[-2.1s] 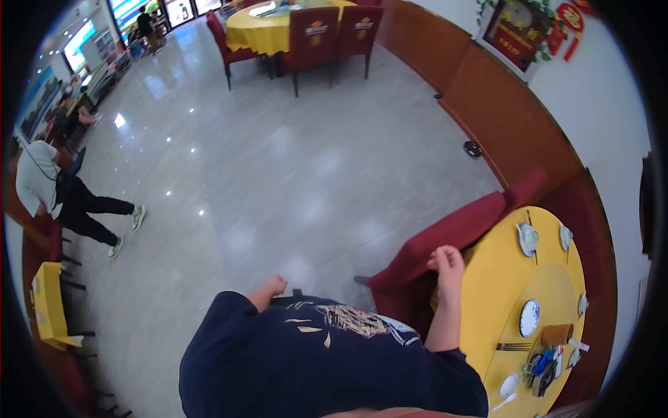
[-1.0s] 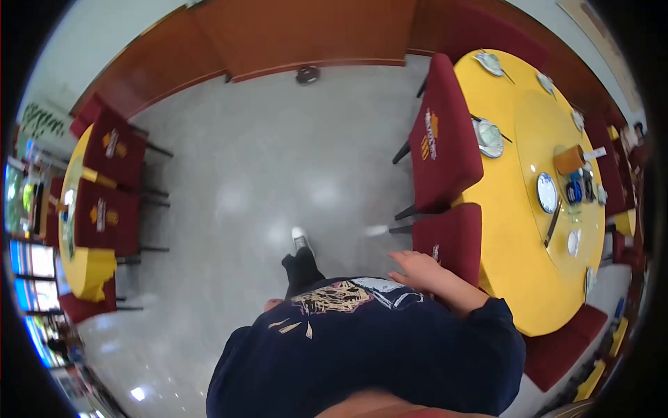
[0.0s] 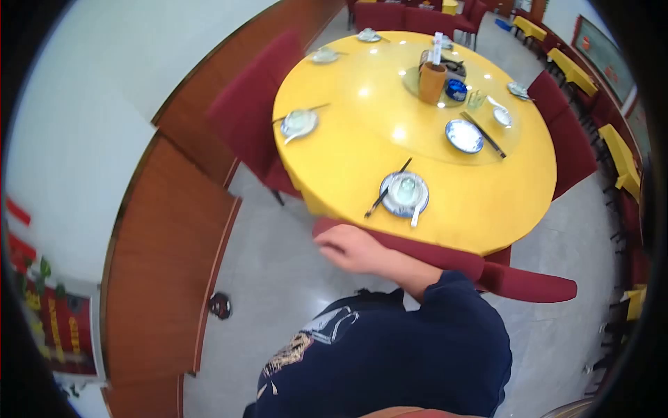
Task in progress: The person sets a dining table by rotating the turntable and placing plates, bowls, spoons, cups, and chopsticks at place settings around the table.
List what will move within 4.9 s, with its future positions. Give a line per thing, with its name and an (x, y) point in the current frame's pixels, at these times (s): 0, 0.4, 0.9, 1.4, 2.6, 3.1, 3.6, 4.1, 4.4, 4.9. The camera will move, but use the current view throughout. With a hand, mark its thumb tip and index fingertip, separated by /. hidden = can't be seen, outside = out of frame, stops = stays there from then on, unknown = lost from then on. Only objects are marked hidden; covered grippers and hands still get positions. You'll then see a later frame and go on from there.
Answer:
round glass turntable: (433, 99) (433, 99) (433, 99) (426, 98) (407, 87) (404, 95) (402, 91) (404, 89) stops
pair of black chopsticks: (388, 188) (388, 188) (388, 188) (388, 188) (388, 188) (388, 188) (395, 183) (400, 129) (409, 120) (408, 123)
left hand: (288, 341)/(288, 341) (264, 287)/(263, 290) (301, 140)/(304, 134) (385, 150)/(394, 130) (361, 114)/(367, 103) (353, 127)/(362, 118) (344, 112)/(348, 103) stops
right hand: (324, 254)/(320, 241) (312, 219)/(318, 216) (321, 196)/(338, 194) (330, 184)/(343, 186) (373, 199)/(380, 204) (366, 199)/(373, 207) (370, 204)/(377, 210) (382, 142)/(385, 149) (398, 133)/(402, 139) (395, 121)/(405, 126)

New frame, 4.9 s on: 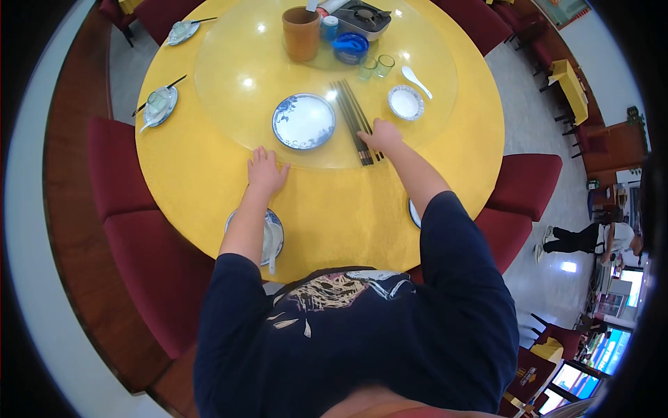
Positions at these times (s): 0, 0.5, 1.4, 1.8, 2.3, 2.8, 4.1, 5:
pair of black chopsticks: (248, 214) (248, 214) (248, 214) (248, 214) (244, 217) (244, 215) (322, 125) (341, 124)
small greenish glass cup: (439, 202) (439, 202) (443, 206) (442, 199) (418, 150) (362, 83) (354, 80) (354, 80)
right hand: (365, 136)/(377, 132) (355, 139)/(368, 130) (446, 212)/(459, 197) (438, 199)/(445, 193) (413, 148)/(419, 139) (356, 93)/(369, 75) (480, 212)/(482, 202) (484, 211)/(488, 198)

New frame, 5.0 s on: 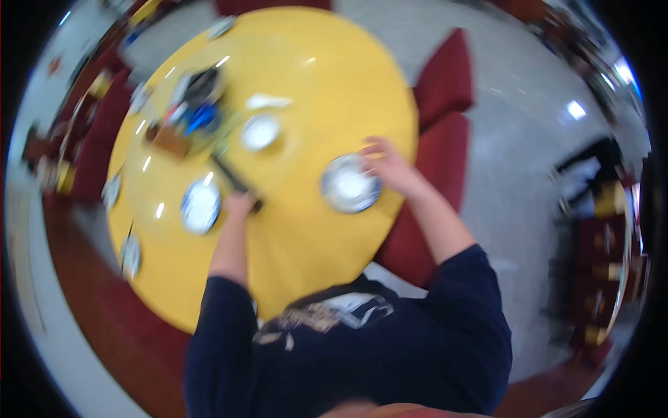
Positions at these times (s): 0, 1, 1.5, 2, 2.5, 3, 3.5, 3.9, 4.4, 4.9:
small greenish glass cup: (227, 309) (227, 309) (227, 309) (227, 309) (227, 309) (226, 309) (226, 309) (216, 308) (254, 270) (247, 207)
small white porcelain bowl: (352, 182) (352, 182) (352, 182) (354, 176) (344, 177) (270, 131) (257, 131) stops
small white porcelain bowl: (228, 307) (228, 307) (228, 307) (228, 307) (230, 307) (229, 307) (228, 307) (219, 307) (261, 267) (192, 211)
left hand: (253, 193)/(244, 201) (258, 190)/(239, 182) (239, 256)/(217, 245) (223, 319)/(216, 317) (222, 318)/(221, 316) (232, 320)/(230, 315) (234, 319)/(233, 314) (222, 320)/(222, 313) (252, 281)/(255, 274) (187, 226)/(190, 226)
right hand: (362, 161)/(366, 142) (362, 161)/(368, 145) (362, 188)/(371, 166) (360, 181)/(373, 165) (360, 179)/(361, 175) (283, 133)/(285, 134) (269, 130)/(273, 131) (213, 253)/(202, 220) (261, 276)/(248, 261) (248, 218)/(243, 201)

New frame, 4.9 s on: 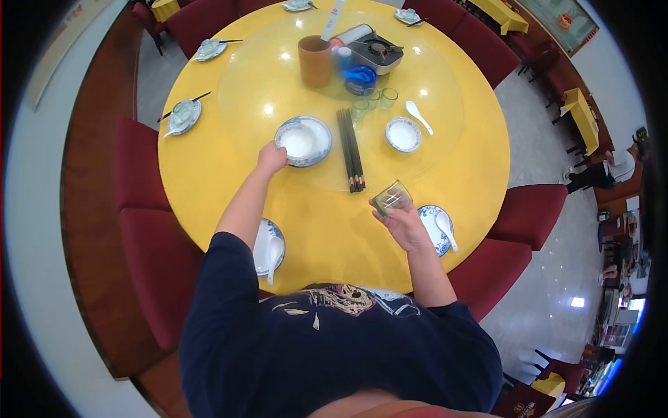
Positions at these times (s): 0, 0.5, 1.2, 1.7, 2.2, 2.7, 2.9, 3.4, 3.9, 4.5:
small greenish glass cup: (391, 199) (388, 134) (374, 109) stops
white ceramic soup spoon: (446, 228) (446, 228) (446, 228) (446, 228) (444, 225) (445, 227) (453, 219) (328, 232) (342, 218) (427, 110)
white ceramic soup spoon: (274, 257) (274, 257) (274, 257) (274, 257) (275, 253) (278, 253) (288, 247) (326, 235) (341, 221) (426, 111)
left hand: (282, 148)/(281, 149) (285, 148)/(276, 138) (225, 273)/(215, 269) (238, 266)/(232, 264) (277, 266)/(267, 259) (280, 264)/(272, 259) (291, 259)/(287, 255) (333, 241)/(330, 236) (353, 228)/(349, 222) (346, 249)/(341, 241)
right hand: (390, 209)/(389, 190) (381, 141)/(394, 119) (366, 120)/(379, 101) (408, 159)/(422, 135) (438, 242)/(457, 241) (448, 246)/(453, 246) (450, 237)/(455, 238) (351, 249)/(354, 246) (361, 234)/(358, 223) (433, 123)/(437, 124)

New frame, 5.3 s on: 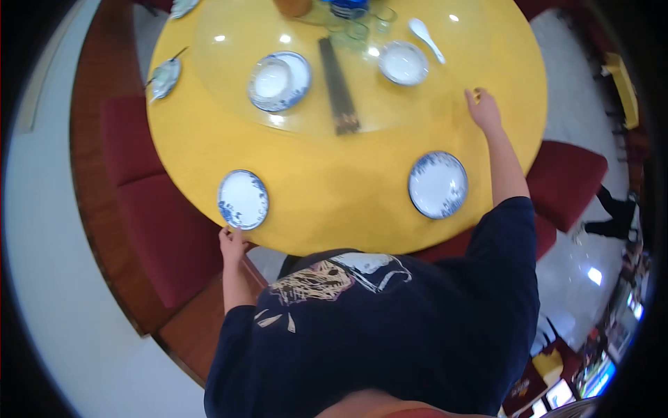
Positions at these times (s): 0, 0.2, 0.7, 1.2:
blue-and-white plate: (437, 185) (438, 185) (343, 200) (267, 215)
blue-and-white plate: (242, 200) (242, 200) (245, 203) (255, 210)
left hand: (238, 228)/(230, 227) (237, 220)/(229, 218) (237, 222)/(233, 216) (236, 223)/(238, 216)
right hand: (468, 92)/(480, 91) (460, 166)/(468, 169) (374, 196)/(374, 194) (287, 214)/(294, 213)

